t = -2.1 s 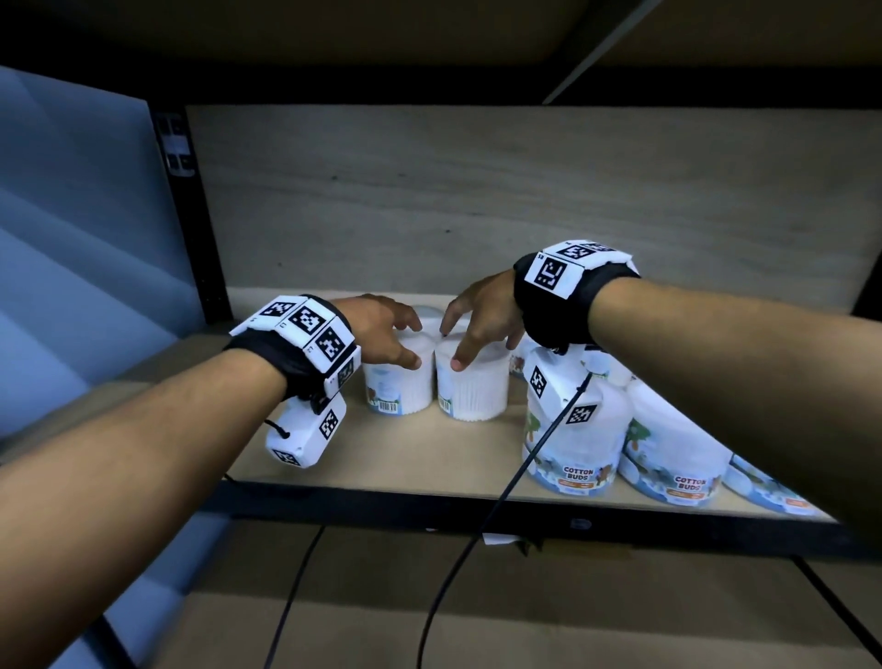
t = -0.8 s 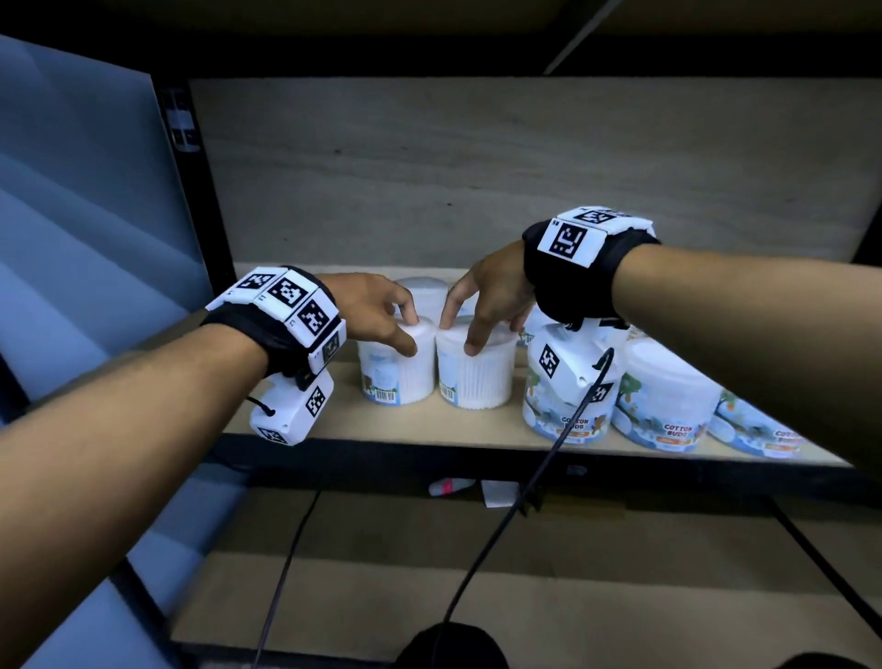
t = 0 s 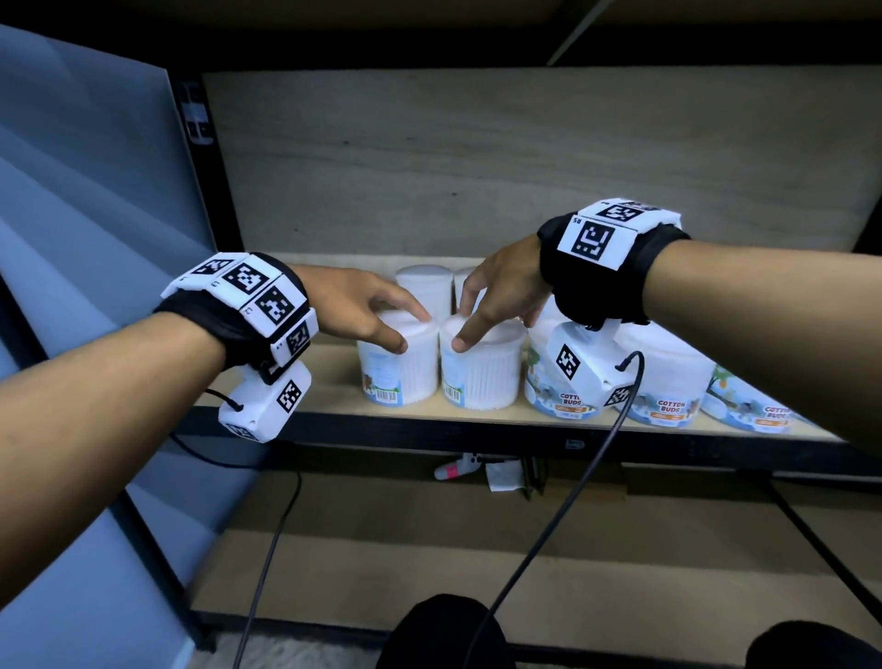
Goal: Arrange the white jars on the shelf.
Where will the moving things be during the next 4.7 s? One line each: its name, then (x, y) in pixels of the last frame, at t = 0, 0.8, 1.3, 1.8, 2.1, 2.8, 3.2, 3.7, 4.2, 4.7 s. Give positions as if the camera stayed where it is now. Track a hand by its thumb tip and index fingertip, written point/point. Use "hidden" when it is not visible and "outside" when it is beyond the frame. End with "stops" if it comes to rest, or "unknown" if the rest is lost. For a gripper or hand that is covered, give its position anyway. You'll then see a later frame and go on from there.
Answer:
white cotton bud jar: (398, 360) (395, 361) (397, 358) (400, 361) (400, 364) (403, 365) (406, 362) (418, 379) (418, 379) hidden
left hand: (408, 349)/(432, 320) (440, 332)/(422, 320) (417, 341)/(435, 321) (432, 339)/(435, 323) (420, 354)/(433, 327) (430, 350)/(435, 326) (441, 341)/(435, 314) (587, 296)/(592, 277) (700, 271)/(704, 256) (690, 290)/(688, 273)
right hand: (451, 349)/(467, 320) (486, 356)/(450, 329) (456, 344)/(462, 328) (471, 351)/(458, 331) (491, 348)/(463, 333) (497, 345)/(467, 330) (514, 312)/(473, 302) (701, 291)/(661, 284) (799, 284)/(763, 275) (731, 282)/(720, 262)

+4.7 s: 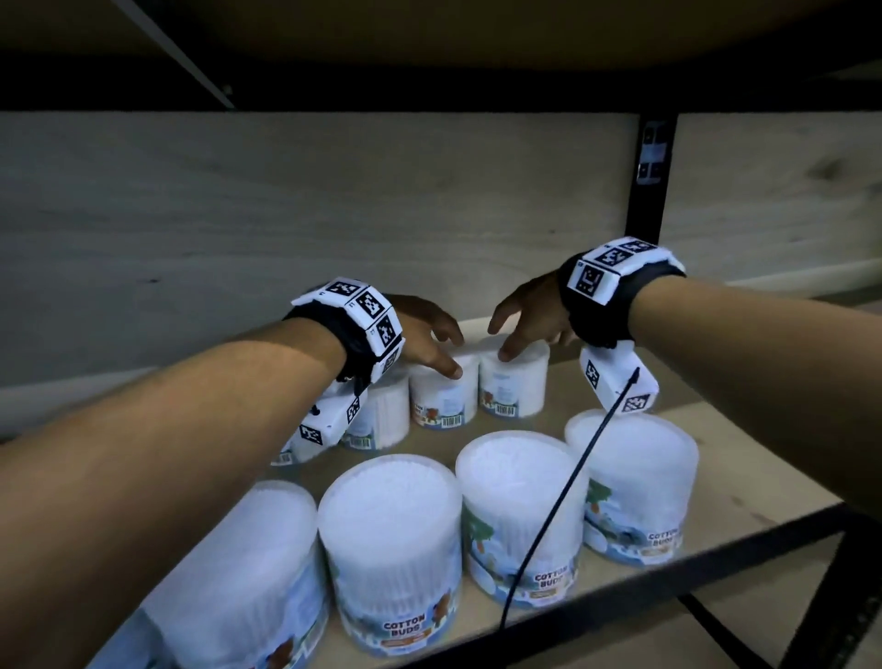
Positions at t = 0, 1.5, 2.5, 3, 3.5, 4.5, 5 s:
white cotton bud jar: (513, 379) (515, 381) (515, 381) (515, 383) (525, 392) (546, 405) (552, 402)
white cotton bud jar: (444, 390) (448, 393) (445, 393) (447, 397) (448, 403) (461, 417) (467, 418)
left hand: (461, 372)/(462, 345) (486, 362)/(449, 349) (478, 385)/(454, 355) (496, 389)/(447, 366) (483, 386)/(446, 360) (515, 422)/(470, 401) (506, 430)/(485, 398)
right hand: (500, 356)/(492, 328) (543, 370)/(499, 359) (509, 369)/(498, 342) (527, 366)/(495, 341) (536, 373)/(503, 353) (557, 396)/(520, 373) (575, 403)/(530, 378)

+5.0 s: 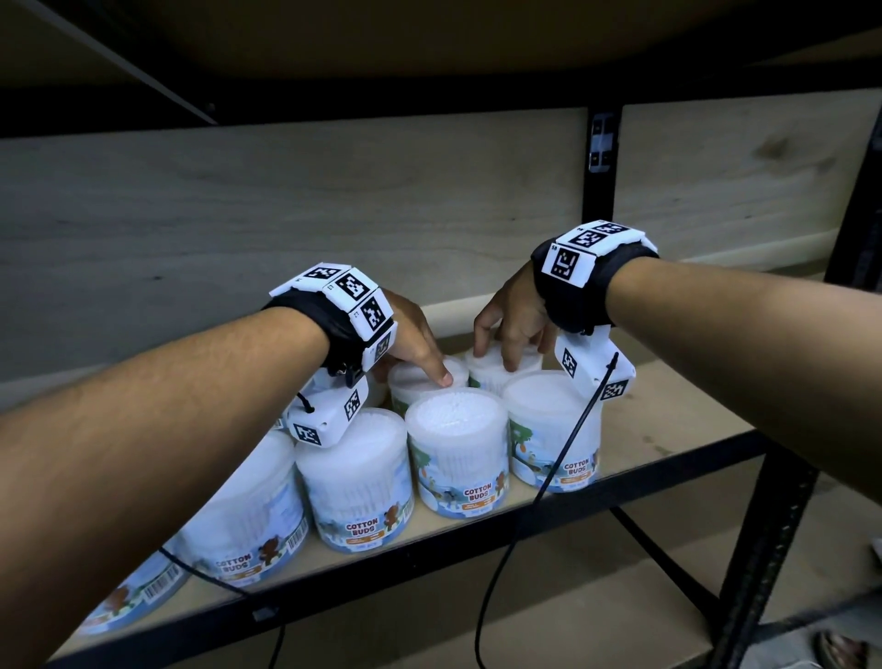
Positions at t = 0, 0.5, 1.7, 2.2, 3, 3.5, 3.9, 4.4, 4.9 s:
white cotton bud jar: (295, 406) (295, 406) (295, 406) (295, 406) (283, 393) (294, 393) (292, 392) (287, 392) (284, 393)
left hand: (452, 387)/(442, 366) (470, 416)/(459, 380) (362, 376)/(361, 342) (272, 358)/(277, 324) (279, 379)/(302, 348) (305, 369)/(295, 347) (300, 375)/(285, 350) (289, 374)/(309, 346) (300, 371)/(298, 347)
right hand: (510, 365)/(478, 347) (520, 385)/(487, 342) (439, 357)/(432, 329) (318, 343)/(334, 320) (321, 369)/(326, 342) (351, 371)/(324, 349) (355, 370)/(323, 355) (327, 363)/(331, 342) (339, 377)/(317, 353)

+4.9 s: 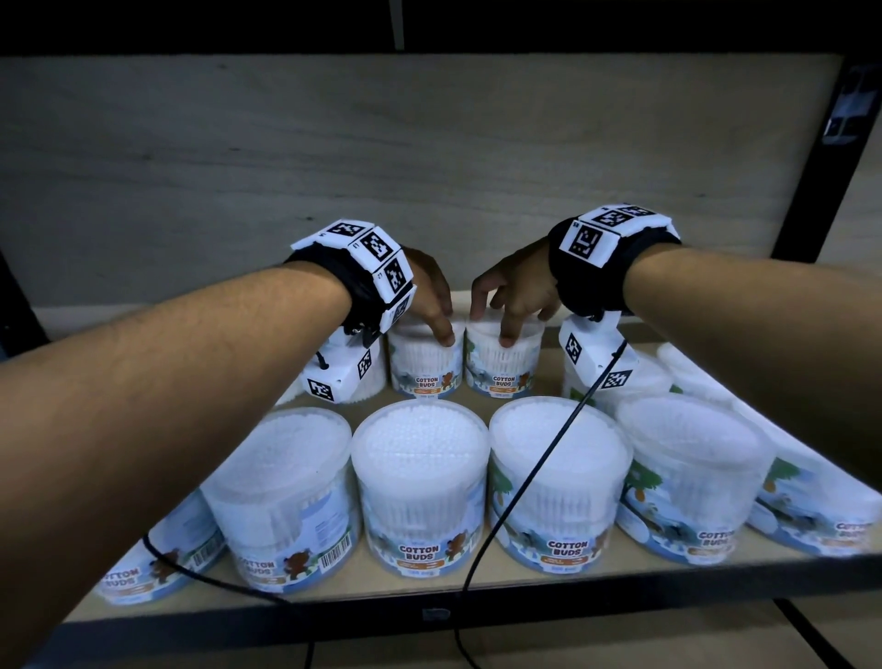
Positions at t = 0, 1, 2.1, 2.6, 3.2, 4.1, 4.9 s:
white cotton bud jar: (502, 357) (513, 371) (530, 385) (372, 390) stops
white cotton bud jar: (426, 359) (422, 369) (416, 381) (416, 379) hidden hidden hidden
white cotton bud jar: (364, 377) (364, 377) (364, 377) (364, 377) (364, 377) (357, 360) (352, 363)
white cotton bud jar: (270, 385) (270, 385) (270, 385) (270, 385) (270, 385) (256, 369) (250, 374)
left hand: (456, 339)/(448, 311) (457, 365)/(452, 338) (453, 384)/(456, 360) (402, 363)/(409, 329) (259, 339)/(291, 286) (268, 348)/(289, 316) (257, 356)/(254, 332)
right hand: (500, 353)/(473, 321) (510, 373)/(479, 343) (509, 379)/(483, 357) (475, 356)/(467, 345) (317, 332)/(334, 306) (328, 350)/(328, 330) (311, 354)/(314, 326)

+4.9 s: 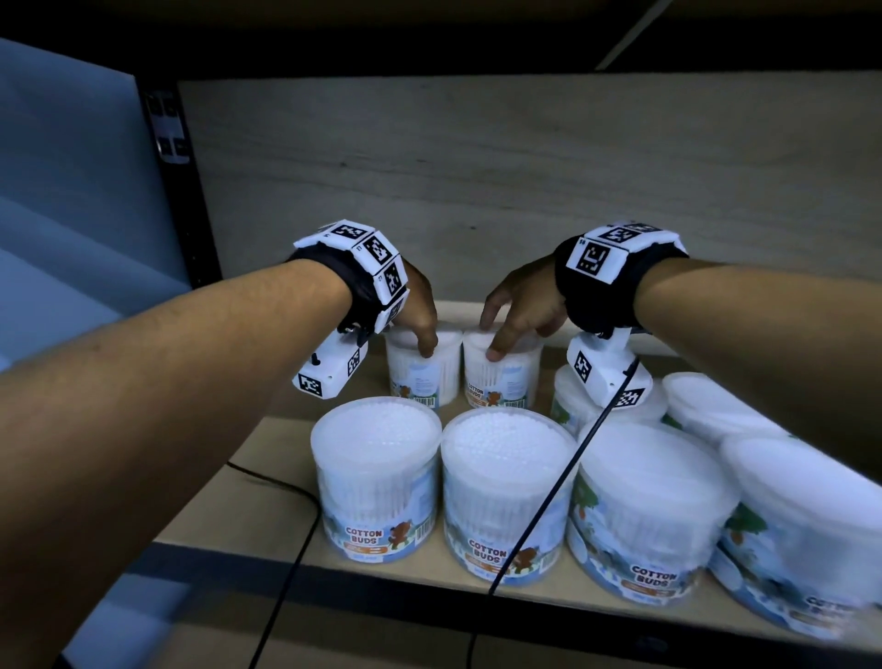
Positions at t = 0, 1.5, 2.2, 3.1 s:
white cotton bud jar: (502, 370) (500, 373) (505, 385) (500, 389)
white cotton bud jar: (423, 368) (420, 370) (414, 380) (406, 384)
left hand: (434, 352)/(423, 330) (452, 356)/(412, 337) (442, 378)/(415, 351) (438, 389)/(410, 370)
right hand: (486, 357)/(480, 330) (521, 371)/(472, 348) (511, 363)/(469, 356) (523, 361)/(473, 368)

